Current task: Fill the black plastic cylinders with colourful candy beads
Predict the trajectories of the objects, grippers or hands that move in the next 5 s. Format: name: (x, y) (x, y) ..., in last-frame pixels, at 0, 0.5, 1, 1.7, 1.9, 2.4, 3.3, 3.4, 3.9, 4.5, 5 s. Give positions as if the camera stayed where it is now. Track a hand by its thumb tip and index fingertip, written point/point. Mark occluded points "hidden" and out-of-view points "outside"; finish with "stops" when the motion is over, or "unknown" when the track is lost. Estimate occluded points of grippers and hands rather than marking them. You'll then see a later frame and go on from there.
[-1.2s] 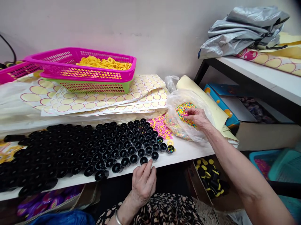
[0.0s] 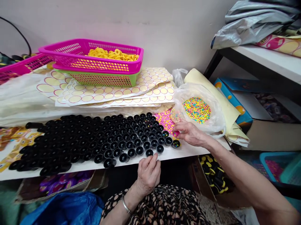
small pink plastic scoop: (176, 133) (182, 122) (186, 113) (179, 117) (165, 116) (154, 116) (187, 107) (186, 106) (155, 116) (188, 103) (185, 108)
left hand: (157, 166)/(161, 162) (157, 166)/(161, 162) (157, 165)/(160, 161) (156, 167)/(160, 162) (155, 168)/(160, 163) (152, 167)/(157, 162) (147, 162)/(151, 156) (147, 162)/(151, 156) (147, 163)/(151, 157) (148, 166)/(154, 160) (147, 162)/(152, 156)
right hand: (175, 135)/(173, 137) (174, 139)/(172, 141) (189, 116)/(187, 116) (178, 121)/(177, 117) (166, 122)/(163, 122) (159, 122)/(158, 123) (185, 109)/(186, 108) (184, 109)/(185, 106) (158, 117)/(154, 118) (188, 106)/(184, 106) (183, 110)/(184, 109)

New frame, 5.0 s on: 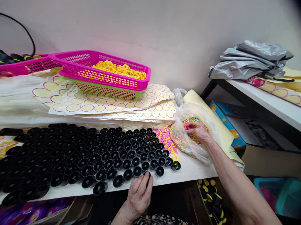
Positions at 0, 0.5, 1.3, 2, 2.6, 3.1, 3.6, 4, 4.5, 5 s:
small pink plastic scoop: (187, 127) (156, 128) (188, 124) (180, 124) (155, 130) (187, 130) (187, 125) (162, 135) (166, 130) (188, 129)
right hand: (186, 130)/(186, 128) (158, 129)/(156, 131) (190, 126)/(186, 126) (178, 128)/(177, 125) (159, 134)/(155, 134) (191, 131)/(188, 133) (187, 128)/(186, 125) (166, 137)/(162, 139) (170, 132)/(166, 132) (191, 129)/(189, 130)

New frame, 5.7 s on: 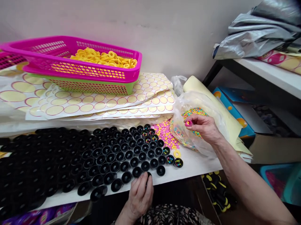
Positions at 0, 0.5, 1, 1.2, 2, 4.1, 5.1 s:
small pink plastic scoop: (189, 124) (162, 137) (176, 129) (196, 116) (188, 123) outside (194, 124)
right hand: (186, 128)/(186, 124) (166, 143)/(165, 145) (177, 130)/(174, 131) (197, 118)/(193, 118) (187, 128)/(187, 123) outside (192, 127)/(190, 125)

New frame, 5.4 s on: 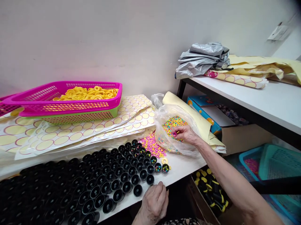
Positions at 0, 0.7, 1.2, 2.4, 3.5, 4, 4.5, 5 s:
small pink plastic scoop: (174, 133) (176, 130) (150, 154) (172, 133) (147, 153) (162, 138) (168, 130) (155, 136)
left hand: (165, 193)/(168, 187) (165, 193)/(168, 188) (166, 197)/(167, 194) stops
right hand: (174, 136)/(172, 134) (174, 133)/(174, 131) (151, 157)/(149, 158) (175, 133)/(173, 135) (152, 161)/(152, 164) (163, 140)/(162, 142) (168, 133)/(168, 133) (155, 141)/(156, 136)

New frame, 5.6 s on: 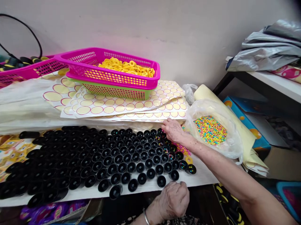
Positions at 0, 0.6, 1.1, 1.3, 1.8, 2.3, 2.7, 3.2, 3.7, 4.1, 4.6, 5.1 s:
small pink plastic scoop: (163, 129) (209, 122) (200, 124) (204, 122) (161, 129) (157, 128) (209, 126) (202, 126) (200, 132) (204, 127) (157, 137) hidden
right hand: (168, 132)/(165, 132) (206, 124)/(202, 124) (198, 129)/(196, 129) (201, 127)/(201, 125) (162, 131)/(160, 133) (160, 130)/(158, 132) (206, 128)/(206, 128) (200, 129)/(200, 127) (203, 135)/(200, 134) (200, 133)/(201, 128) (160, 137)/(158, 140) (156, 138)/(154, 138)

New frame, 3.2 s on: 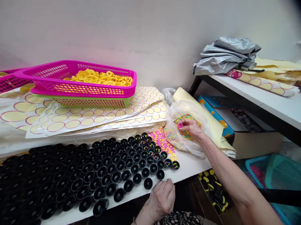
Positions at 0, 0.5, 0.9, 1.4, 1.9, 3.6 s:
small pink plastic scoop: (180, 125) (180, 131) (180, 127) (140, 142) hidden hidden
left hand: (171, 191)/(175, 186) (171, 192)/(174, 187) (171, 193)/(175, 190) (171, 197)/(173, 194) (170, 195)/(173, 193) (164, 224)/(165, 219)
right hand: (179, 129)/(179, 127) (183, 133)/(180, 133) (178, 132)/(178, 127) (143, 142)/(141, 145) (139, 144)/(138, 144) (188, 133)/(185, 134)

